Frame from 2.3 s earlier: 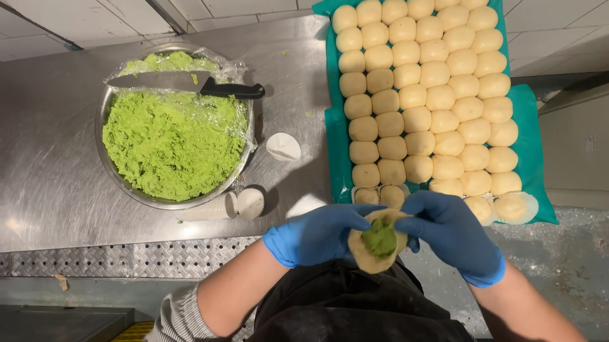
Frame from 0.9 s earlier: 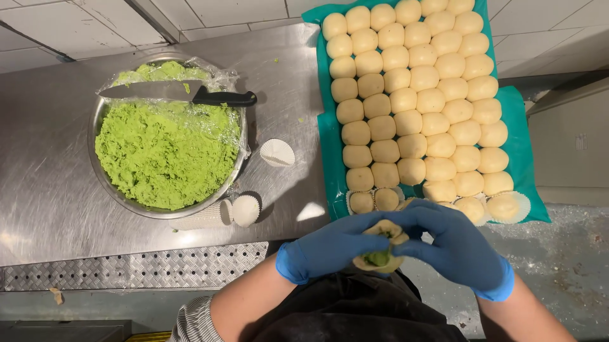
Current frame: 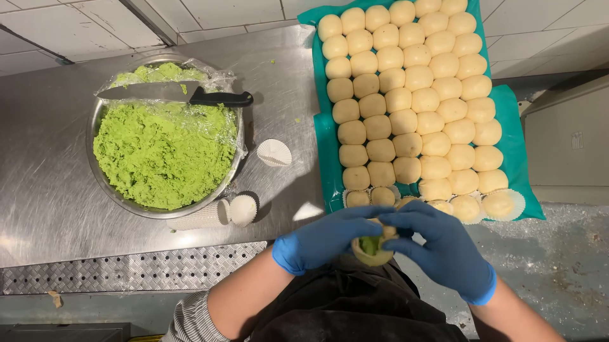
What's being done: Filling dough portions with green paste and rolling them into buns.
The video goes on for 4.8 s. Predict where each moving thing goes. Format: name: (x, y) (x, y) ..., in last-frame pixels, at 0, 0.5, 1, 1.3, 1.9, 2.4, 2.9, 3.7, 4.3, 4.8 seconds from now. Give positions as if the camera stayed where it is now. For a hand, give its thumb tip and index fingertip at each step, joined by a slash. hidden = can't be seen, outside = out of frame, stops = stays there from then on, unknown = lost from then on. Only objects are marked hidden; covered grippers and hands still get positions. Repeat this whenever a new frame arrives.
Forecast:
filled dough bun: (373, 244) (374, 239) (377, 225) (388, 248) (384, 256) (382, 270) (368, 279) (403, 234) (383, 244) (366, 255)
left hand: (381, 235)/(395, 231) (375, 232)/(394, 222) (378, 222)/(392, 204) (390, 242)/(411, 236) (376, 238)/(396, 220) (370, 203)/(418, 204) (368, 192)/(441, 215) (441, 281)/(411, 182) (383, 225)/(401, 224) (354, 192)/(406, 210)
right hand: (385, 252)/(378, 219) (384, 250)/(389, 239) (392, 231)/(397, 229) (387, 261)/(392, 227) (395, 275)/(401, 259) (383, 290)/(392, 253) (375, 308)/(390, 285) (421, 208)/(410, 208) (379, 246)/(384, 213) (368, 268)/(372, 253)

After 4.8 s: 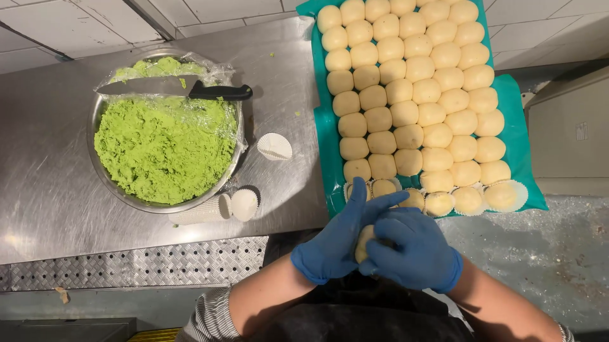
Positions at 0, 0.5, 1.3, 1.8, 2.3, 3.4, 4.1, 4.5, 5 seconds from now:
filled dough bun: (366, 244) (374, 232) (369, 210) (366, 253) (375, 231) (312, 201) (319, 187) stops
white paper baking cup: (274, 146) (274, 146) (274, 146) (274, 146) (274, 146) (274, 146) (268, 174) (278, 184) (324, 199)
left hand: (354, 181)/(406, 199) (353, 186)/(410, 188) (350, 176)/(383, 178) (327, 195)/(406, 170) (275, 191)/(373, 149) (247, 165)/(256, 140) (259, 189)/(251, 176) (281, 187)/(294, 166) (323, 209)/(335, 180)
right hand: (368, 257)/(372, 242) (372, 242)/(390, 221) (394, 216)/(400, 196) (356, 253)/(377, 222) (342, 254)/(354, 214) (295, 209)/(294, 194) (271, 160)/(274, 156) (291, 184)/(273, 163) (336, 209)/(331, 200)

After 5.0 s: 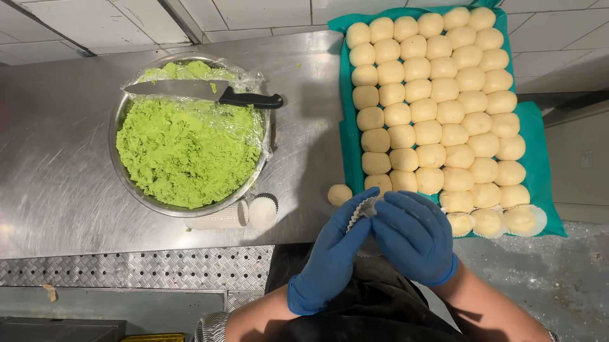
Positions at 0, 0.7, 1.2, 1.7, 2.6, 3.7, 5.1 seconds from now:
filled dough bun: (340, 195) (339, 205) (338, 212) (376, 199) (497, 196) hidden hidden
white paper baking cup: (364, 211) (335, 183) (290, 198) (372, 220) (499, 200) hidden hidden
left hand: (363, 221)/(374, 192) (341, 190)/(325, 162) (279, 192)/(283, 181) (358, 198)/(375, 186) (454, 237)/(457, 208) (437, 240)/(450, 208) unknown
right hand: (377, 222)/(376, 212) (350, 172)/(358, 171) (339, 224)/(336, 211) (387, 200)/(383, 184) (509, 194)/(511, 186) (472, 208)/(471, 197) unknown

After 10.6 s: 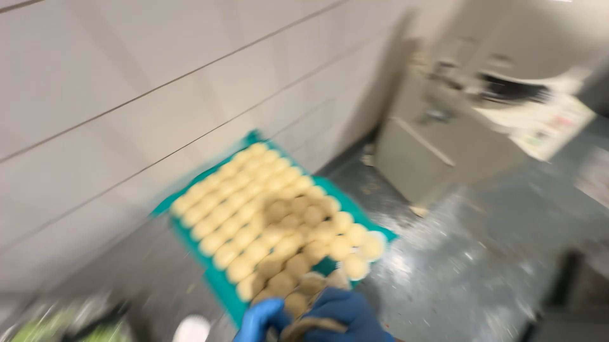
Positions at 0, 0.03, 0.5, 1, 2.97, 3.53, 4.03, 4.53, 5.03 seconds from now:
pale dough portion: (312, 329) (307, 326) outside outside outside outside outside outside outside
black-handled knife: (90, 323) (90, 323) (90, 323) (90, 323) hidden outside outside outside outside
left hand: outside/(285, 329) outside/(285, 329) outside outside outside outside outside outside outside
right hand: (313, 335)/(311, 331) (307, 337)/(307, 332) outside outside unknown

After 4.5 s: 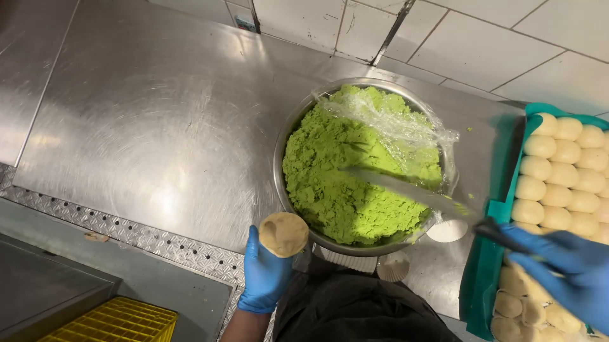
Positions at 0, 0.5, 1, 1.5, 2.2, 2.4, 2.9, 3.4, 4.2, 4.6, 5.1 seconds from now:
pale dough portion: (284, 235) (282, 231) (312, 220) (319, 208) (329, 232) (284, 246) (266, 248) (268, 246) (278, 243) (286, 234) (363, 246)
black-handled knife: (452, 208) (375, 201) (377, 206) stops
lump of green paste: hidden hidden hidden (353, 181) (332, 232) (283, 247) (264, 249) (267, 246) (277, 244) (285, 236) (358, 244)
left hand: (250, 231)/(279, 218) (254, 231)/(271, 214) (288, 216)/(307, 199) (296, 202)/(316, 187) (318, 223)/(336, 210) (291, 258)/(283, 232) (274, 258)/(262, 235) (270, 256)/(265, 233) (275, 250)/(275, 226) (259, 235)/(280, 215) (373, 259)/(375, 224)
right hand: (543, 264)/(535, 233) (392, 199)/(387, 175) (351, 169)/(356, 154) (361, 192)/(358, 179) (341, 247)/(337, 218) (324, 208)/(322, 187) (313, 209)/(308, 201) (360, 142)/(360, 140) (321, 135)/(316, 132) (319, 144)/(320, 135) (373, 249)/(377, 230)

